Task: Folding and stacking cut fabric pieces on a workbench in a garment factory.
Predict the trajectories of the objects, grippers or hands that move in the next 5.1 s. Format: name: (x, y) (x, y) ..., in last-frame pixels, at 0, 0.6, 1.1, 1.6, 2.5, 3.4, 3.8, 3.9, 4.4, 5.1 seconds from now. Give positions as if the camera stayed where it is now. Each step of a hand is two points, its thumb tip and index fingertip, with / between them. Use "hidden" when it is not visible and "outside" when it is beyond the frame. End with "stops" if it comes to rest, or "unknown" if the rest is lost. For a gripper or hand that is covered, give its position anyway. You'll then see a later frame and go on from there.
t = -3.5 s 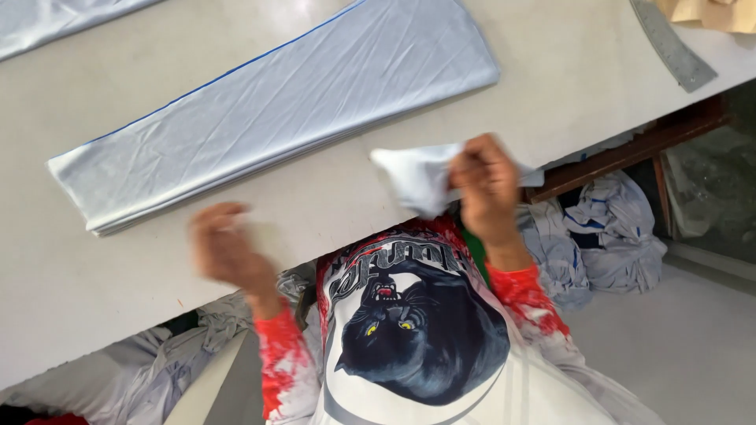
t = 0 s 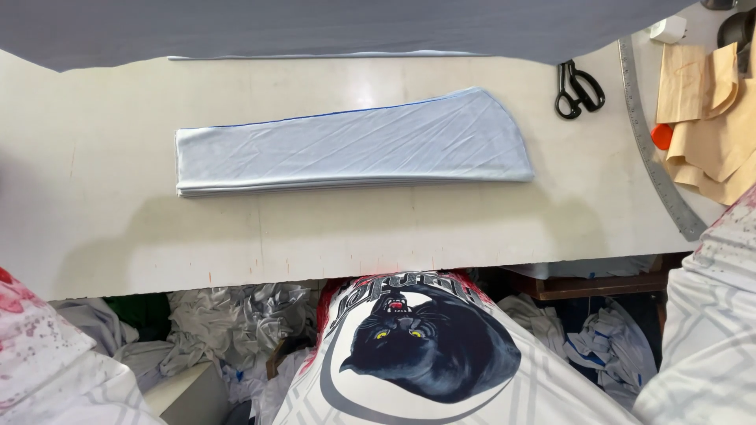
light blue fabric sleeve piece: hidden (359, 126) (352, 133) (345, 154) (347, 155) (353, 160) stops
light blue fabric sleeve piece: hidden hidden hidden hidden hidden (537, 280) (544, 281) (558, 284) (615, 263) (417, 213)

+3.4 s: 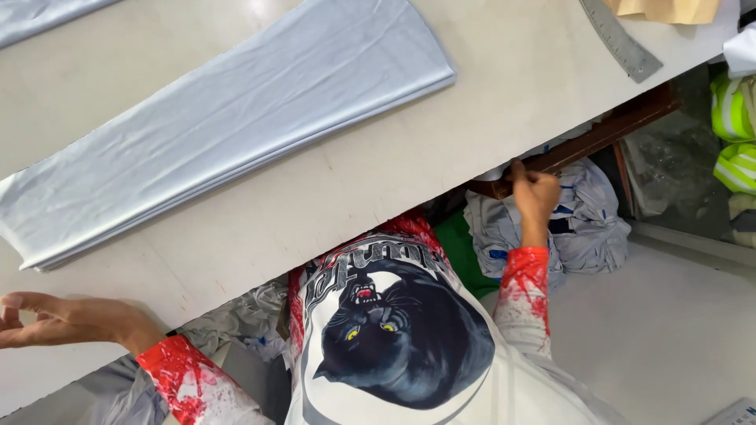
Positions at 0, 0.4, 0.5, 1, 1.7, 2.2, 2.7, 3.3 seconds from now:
light blue fabric sleeve piece: (494, 174) (501, 173) (516, 172) (566, 161) (320, 192) (307, 227) (298, 202) (293, 202)
left hand: (11, 303)/outside (20, 307)/outside (21, 308)/outside (111, 280)/(122, 256) (227, 260)/(235, 239) (180, 284)/(185, 284) (153, 262)/(152, 260) (154, 273)/(144, 258)
right hand: (515, 164)/(514, 183) (526, 170)/(517, 175) (544, 171)/(540, 171) (574, 191)/(587, 160) (407, 124)/(404, 105) (436, 157)/(440, 150) (424, 114)/(442, 123) (435, 153)/(439, 148)

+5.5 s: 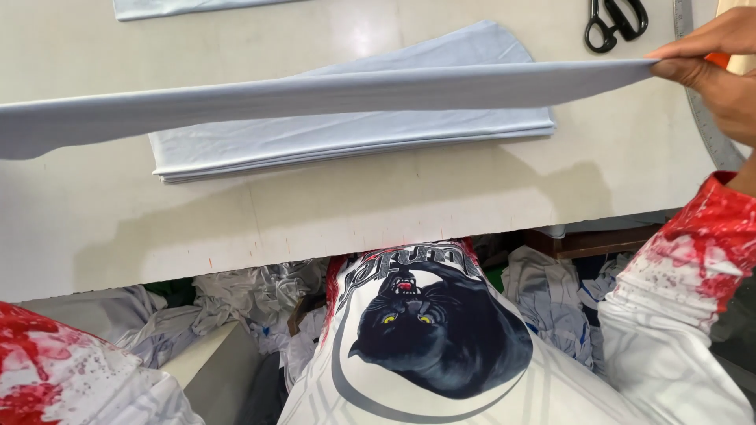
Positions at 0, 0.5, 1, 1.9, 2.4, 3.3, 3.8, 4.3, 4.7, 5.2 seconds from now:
light blue fabric sleeve piece: (319, 94) (331, 64) (353, 78) (333, 104) (331, 106) (345, 103) stops
light blue fabric sleeve piece: hidden hidden hidden hidden hidden (555, 234) (579, 234) (686, 217) (565, 119) (431, 157)
right hand: (660, 77)/(638, 62) outside outside (541, 111)/(543, 102) (535, 99)/(532, 91) (571, 228)/(570, 243) (607, 237)/(602, 236) (716, 252)/(721, 252) (531, 150)/(532, 154) (448, 170)/(463, 168)

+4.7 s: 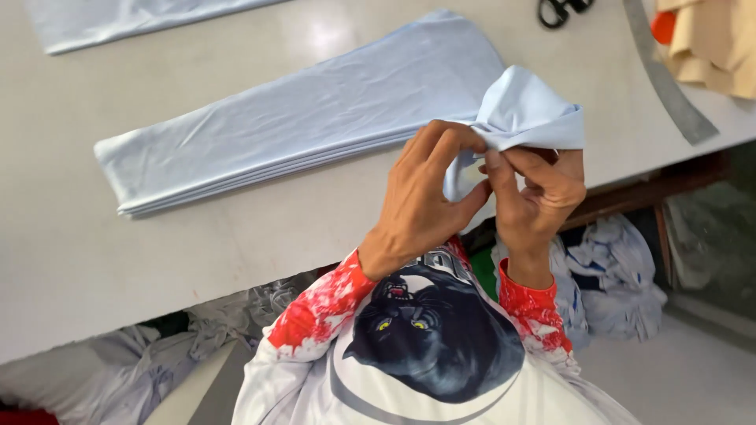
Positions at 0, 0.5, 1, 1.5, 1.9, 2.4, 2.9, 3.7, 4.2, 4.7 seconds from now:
light blue fabric sleeve piece: (520, 116) (400, 167) (350, 246) (332, 179) (330, 157) (325, 142) (328, 129) (326, 123) (320, 116) (304, 112)
left hand: (483, 176)/(480, 152) (353, 177)/(361, 172) (313, 273)/(301, 241) (179, 202)/(180, 215) (141, 196)/(127, 195) (92, 224)/(99, 207) (85, 207)/(79, 202) (95, 146)/(106, 158) (111, 138)/(106, 153) (165, 179)/(144, 150)
right hand: (492, 149)/(494, 153) (411, 181)/(427, 176) (409, 252)/(419, 241) (438, 171)/(455, 160) (494, 85)/(506, 81) (533, 57)/(529, 68) (543, 35)/(544, 36) (484, 28)/(491, 37) (446, 11)/(465, 19) (453, 126)/(455, 78)

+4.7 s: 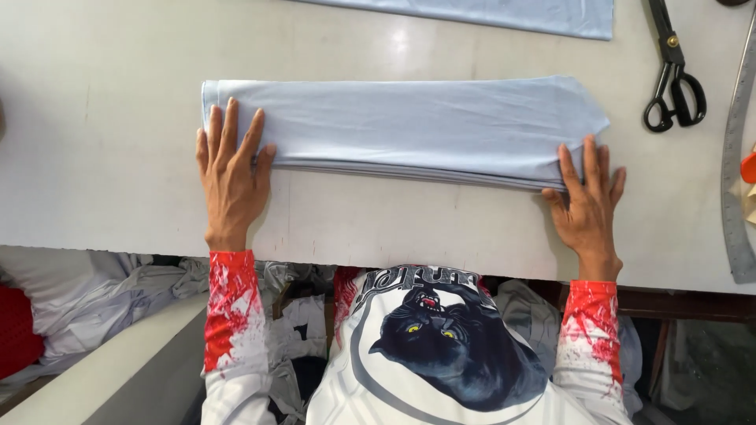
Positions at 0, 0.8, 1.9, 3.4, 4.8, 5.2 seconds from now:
light blue fabric sleeve piece: (455, 12) (455, 12) outside (408, 133) (401, 133) (401, 133)
light blue fabric sleeve piece: hidden hidden hidden hidden (670, 325) (543, 241)
left hand: (269, 145)/(261, 112) (248, 160)/(234, 127) (238, 14)/outside (216, 158)/(226, 155) (471, 207)/(481, 208) (497, 251)/(499, 240)
right hand: (546, 191)/(562, 148) (582, 208)/(599, 180) (589, 52)/(599, 40) (597, 174)/(596, 178) (687, 329)/(708, 326) (521, 259)/(539, 232)

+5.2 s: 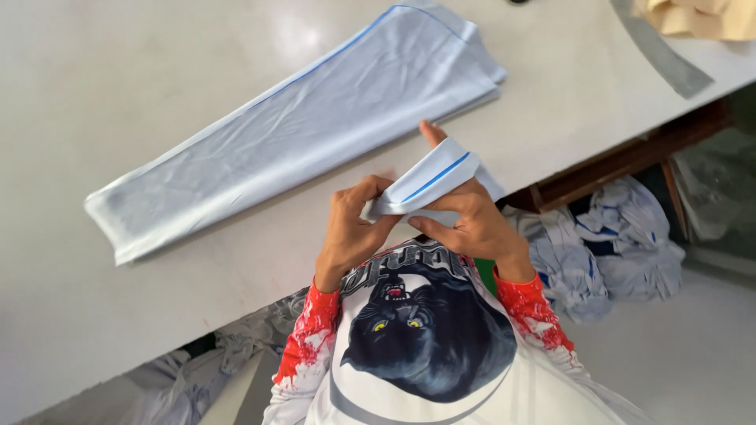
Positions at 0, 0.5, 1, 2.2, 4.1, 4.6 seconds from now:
light blue fabric sleeve piece: (431, 177) (357, 189) (348, 197) (395, 167) (239, 101) (284, 155)
left hand: (404, 207)/(398, 197) (278, 239)/(262, 226) (270, 258)/(259, 257) (324, 261)/(317, 247) outside (142, 271)/(108, 252)
right hand: (416, 206)/(414, 173) (463, 155)/(474, 153) (425, 154)/(419, 149) (467, 87)/(478, 74) unknown

